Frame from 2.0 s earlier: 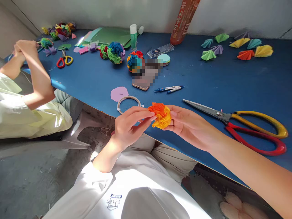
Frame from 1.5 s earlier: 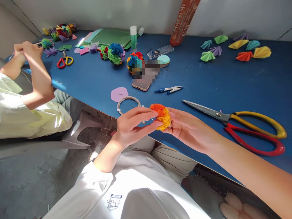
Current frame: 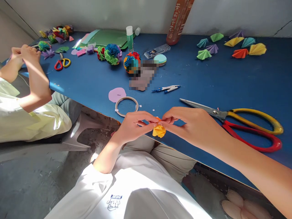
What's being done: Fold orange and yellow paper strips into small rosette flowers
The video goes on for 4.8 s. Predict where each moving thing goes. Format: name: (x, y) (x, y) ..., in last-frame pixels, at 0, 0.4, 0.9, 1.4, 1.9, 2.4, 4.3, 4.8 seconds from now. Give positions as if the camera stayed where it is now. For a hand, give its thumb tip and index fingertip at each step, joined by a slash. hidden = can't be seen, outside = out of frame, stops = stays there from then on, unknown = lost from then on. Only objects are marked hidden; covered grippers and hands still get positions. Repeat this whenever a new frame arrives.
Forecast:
orange and yellow paper flower: (159, 129) (159, 124) (159, 124) (161, 127) (163, 129) (163, 130) (126, 135) (126, 135)
left hand: (156, 124)/(159, 122) (156, 122)/(160, 122) (157, 122)/(160, 120) (158, 123)/(161, 115) (160, 126)/(164, 117) (157, 125)/(163, 116) (123, 128)/(130, 131) (122, 127)/(130, 130)
right hand: (160, 121)/(163, 123) (161, 119)/(162, 121) (163, 120)/(159, 121) (164, 120)/(163, 123) (164, 123)/(166, 127) (162, 122)/(161, 125) (245, 131)/(249, 124) unknown

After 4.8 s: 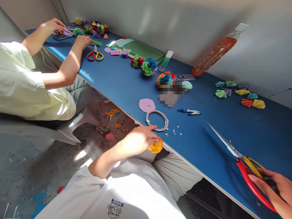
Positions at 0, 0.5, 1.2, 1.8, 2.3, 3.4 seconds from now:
orange and yellow paper flower: (156, 145) (163, 172) (142, 142) (147, 144) stops
large red and yellow scissors: hidden hidden (171, 126) (160, 124) (170, 122) (162, 133)
thin white tape roll: (157, 120) (164, 132) (160, 128) stops
left hand: (154, 137)/(160, 142) (167, 168)/(168, 171) (143, 137)/(145, 140) (146, 138)/(149, 141) stops

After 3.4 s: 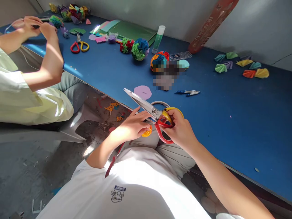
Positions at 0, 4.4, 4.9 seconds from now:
orange and yellow paper flower: (147, 131) (143, 130) (197, 152)
thin white tape roll: (160, 111) (161, 116) (164, 116)
left hand: (147, 126)/(149, 130) (143, 125)/(146, 129) (197, 145)/(195, 143)

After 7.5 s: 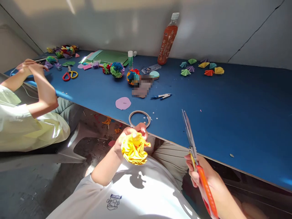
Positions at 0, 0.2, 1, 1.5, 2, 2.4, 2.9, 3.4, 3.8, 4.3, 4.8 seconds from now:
orange and yellow paper flower: (135, 148) (130, 143) (138, 129) (159, 134) (165, 136) (162, 121) (161, 119) (161, 114) (163, 114) stops
large red and yellow scissors: hidden (218, 141) (204, 119) (192, 111) stops
left hand: (136, 136)/(136, 139) (132, 129)/(133, 135) (135, 126)/(137, 123) (159, 130)/(161, 129) (164, 131)/(166, 132) (159, 118)/(163, 119) (158, 116)/(161, 117) (159, 113)/(162, 112) (161, 112)/(162, 113) (161, 114)/(162, 114) (162, 114)/(163, 115)

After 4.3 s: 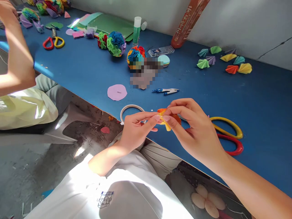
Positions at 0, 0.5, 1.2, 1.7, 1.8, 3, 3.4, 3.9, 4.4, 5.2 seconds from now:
orange and yellow paper flower: (166, 119) (166, 119) (166, 116) (163, 119) (163, 122) (163, 130) (165, 132) (166, 131) (165, 132) (164, 135)
left hand: (161, 116)/(163, 115) (163, 117)/(164, 118) (162, 118)/(166, 119) (160, 123)/(166, 124) (159, 121)/(163, 124) (157, 125)/(163, 127) (160, 129)/(165, 128) (160, 130)/(168, 132) (163, 132)/(166, 136) (162, 129)/(167, 131)
right hand: (164, 115)/(162, 116) (165, 117)/(162, 118) (165, 119)/(164, 119) (164, 119)/(163, 115) (164, 121)/(159, 119) (166, 126)/(164, 127) (168, 126)/(168, 129) (171, 125)/(168, 127) (172, 124)/(167, 130) (169, 128)/(172, 131)

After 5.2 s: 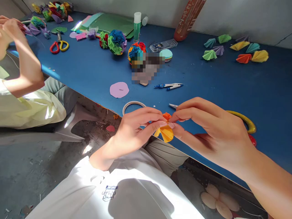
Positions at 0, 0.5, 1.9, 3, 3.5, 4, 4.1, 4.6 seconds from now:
orange and yellow paper flower: (165, 128) (165, 129) (161, 128) (164, 128) (164, 128) (162, 120) (162, 121) (162, 125)
left hand: (163, 123)/(168, 124) (162, 124)/(168, 126) (158, 124)/(148, 124) (160, 126)/(163, 130) (158, 122)/(162, 125) (141, 96)/(138, 100) (137, 96)/(139, 98) (159, 119)/(163, 118)
right hand: (170, 121)/(173, 124) (170, 124)/(170, 125) (170, 120)/(168, 124) (169, 126)/(165, 126) (172, 122)/(169, 123) (172, 115)/(170, 116) (172, 114)/(169, 116) (171, 116)/(170, 121)

